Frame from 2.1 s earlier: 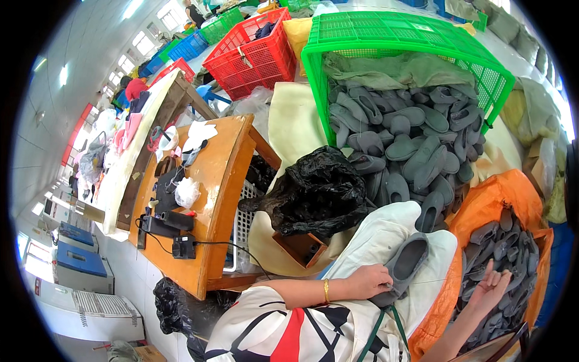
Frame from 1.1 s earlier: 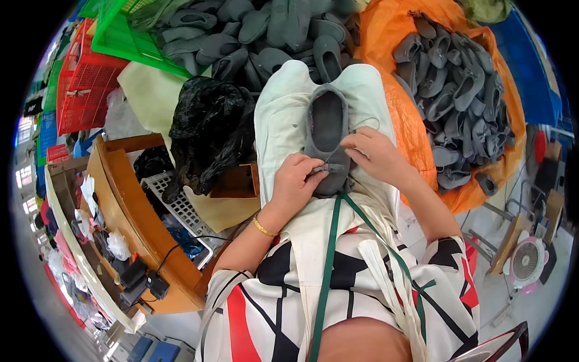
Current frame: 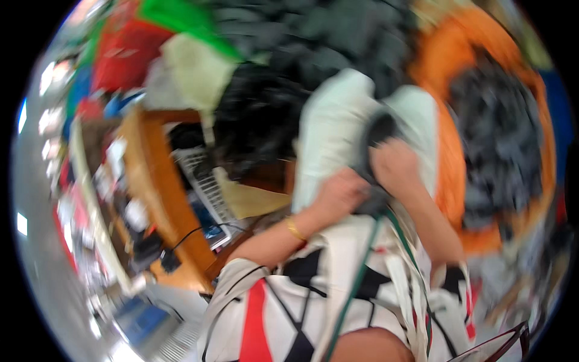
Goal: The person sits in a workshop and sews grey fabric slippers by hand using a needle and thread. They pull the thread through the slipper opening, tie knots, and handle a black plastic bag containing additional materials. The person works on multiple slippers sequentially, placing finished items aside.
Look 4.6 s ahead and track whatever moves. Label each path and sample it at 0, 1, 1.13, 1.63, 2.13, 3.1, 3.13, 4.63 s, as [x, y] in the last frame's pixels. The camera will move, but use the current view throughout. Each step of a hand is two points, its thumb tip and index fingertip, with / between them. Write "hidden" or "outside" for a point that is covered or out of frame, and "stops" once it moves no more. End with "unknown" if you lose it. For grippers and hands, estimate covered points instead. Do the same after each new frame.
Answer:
grey fabric slipper with bow: [376, 149] [391, 132] [401, 136] [336, 171] [340, 171] [345, 172] [342, 170] [354, 170]
sewing needle with grey thread: hidden hidden hidden hidden [368, 138] [347, 156] [344, 153] hidden
left hand: [365, 196]/[365, 191] [363, 186]/[352, 173] [351, 164]/[345, 154] [335, 113]/[335, 108] [332, 147]/[323, 142] [339, 165]/[336, 156] [339, 164]/[336, 156] [344, 134]/[338, 138]
right hand: [376, 154]/[382, 160] [394, 176]/[395, 185] [396, 177]/[396, 187] [407, 190]/[415, 193] [371, 147]/[374, 140] [353, 159]/[356, 155] [351, 160]/[356, 156] [401, 147]/[401, 169]

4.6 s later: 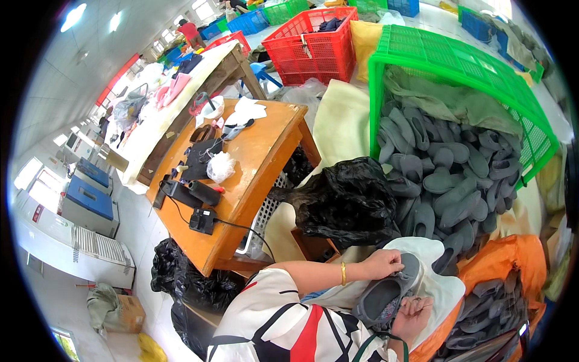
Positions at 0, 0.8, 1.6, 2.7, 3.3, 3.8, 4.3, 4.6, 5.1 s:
sewing needle with grey thread: hidden hidden hidden [392, 281] [395, 276] [395, 277] [399, 275] [401, 270] [402, 266]
left hand: [402, 268]/[395, 267] [390, 280]/[395, 272] [406, 281]/[395, 267] [396, 269]/[390, 269] [398, 268]/[394, 269] [397, 269]/[394, 271] [399, 266]/[397, 268] [398, 267]/[396, 269] [397, 271]/[394, 272]
right hand: [431, 299]/[420, 312] [420, 299]/[409, 306] outside [394, 288]/[391, 288] [394, 283]/[398, 283] [397, 283]/[399, 283] [399, 279]/[404, 279] [401, 276]/[404, 274] [408, 267]/[408, 269]

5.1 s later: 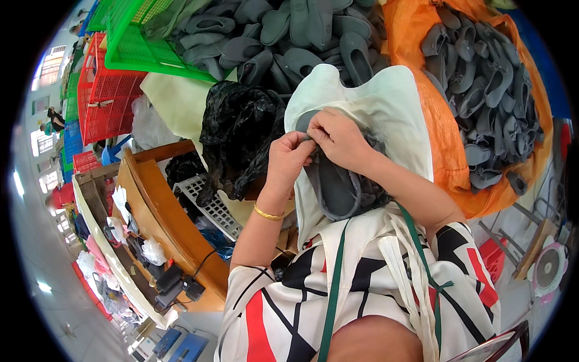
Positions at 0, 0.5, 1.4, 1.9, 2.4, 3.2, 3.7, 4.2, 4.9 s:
grey fabric slipper with bow: [331, 172] [329, 169] [325, 164] [325, 165] [330, 162] [342, 184] [348, 194] [355, 191] [348, 190]
sewing needle with grey thread: [308, 135] [323, 125] [334, 124] [349, 102] [364, 116] [359, 188] [387, 181] [392, 177] [361, 162]
left hand: [315, 141]/[315, 144] [305, 142]/[304, 158] [299, 132]/[297, 147] [302, 133]/[300, 148] [321, 157]/[326, 148] [343, 152]/[354, 138] [373, 166]/[362, 170] [358, 154]/[357, 161] [357, 159]/[356, 164]
right hand: [314, 128]/[318, 128] [323, 111]/[322, 122] [346, 128]/[339, 119] [358, 99]/[359, 121] [366, 105]/[363, 129] [378, 182]/[372, 199] [384, 201]/[391, 200] [399, 185]/[395, 181] [373, 161]/[371, 158]

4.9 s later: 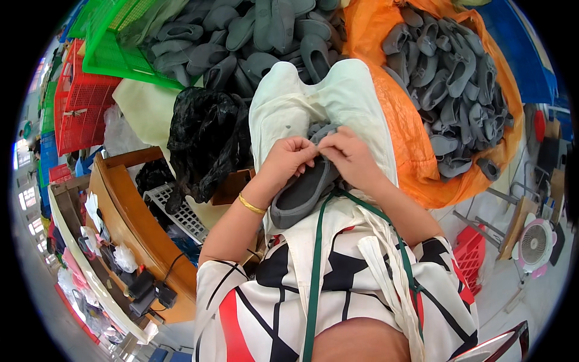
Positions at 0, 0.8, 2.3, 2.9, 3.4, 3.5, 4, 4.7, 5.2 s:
sewing needle with grey thread: [318, 148] [422, 149] [325, 143] [321, 147] [428, 126] [427, 127] [453, 121] [366, 139] [357, 129]
left hand: [315, 147]/[314, 153] [321, 148]/[318, 144] [320, 157]/[314, 159] [320, 149]/[320, 153] [320, 156]/[318, 156] [320, 156]/[319, 155] [326, 150]/[322, 149] [323, 143]/[320, 144] [321, 135]/[319, 135]
right hand: [329, 147]/[328, 144] [426, 149]/[423, 149] [338, 153]/[337, 148] [333, 141]/[332, 140] [433, 126]/[431, 127] [431, 127]/[430, 128] [461, 126]/[454, 123] [370, 147]/[372, 144] [331, 194]/[350, 184]

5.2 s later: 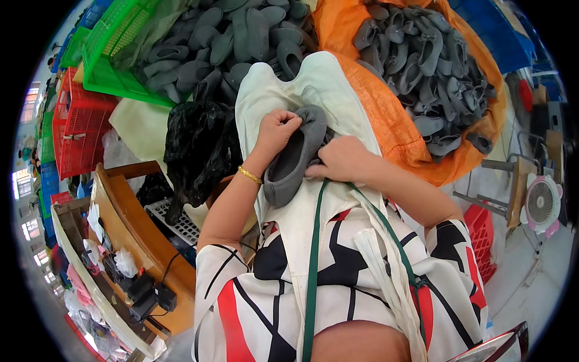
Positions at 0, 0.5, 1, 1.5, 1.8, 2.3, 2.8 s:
sewing needle with grey thread: [330, 108] [320, 101] [311, 94] [311, 94] [311, 94] [311, 94] hidden
small scissors on green strap: [316, 163] [357, 145] [321, 131] [317, 131] [316, 130] [337, 133] [342, 162]
left hand: [299, 120]/[298, 121] [299, 121]/[300, 123] [298, 126]/[299, 127] [298, 126]/[299, 127] [298, 126]/[299, 127] [305, 134]/[304, 135] [308, 146]/[306, 150]
right hand: [315, 171]/[332, 162] [353, 144]/[346, 149] [319, 133]/[329, 128] [317, 131]/[326, 127] [316, 131]/[325, 128] [334, 142]/[335, 134] [340, 127]/[340, 127]

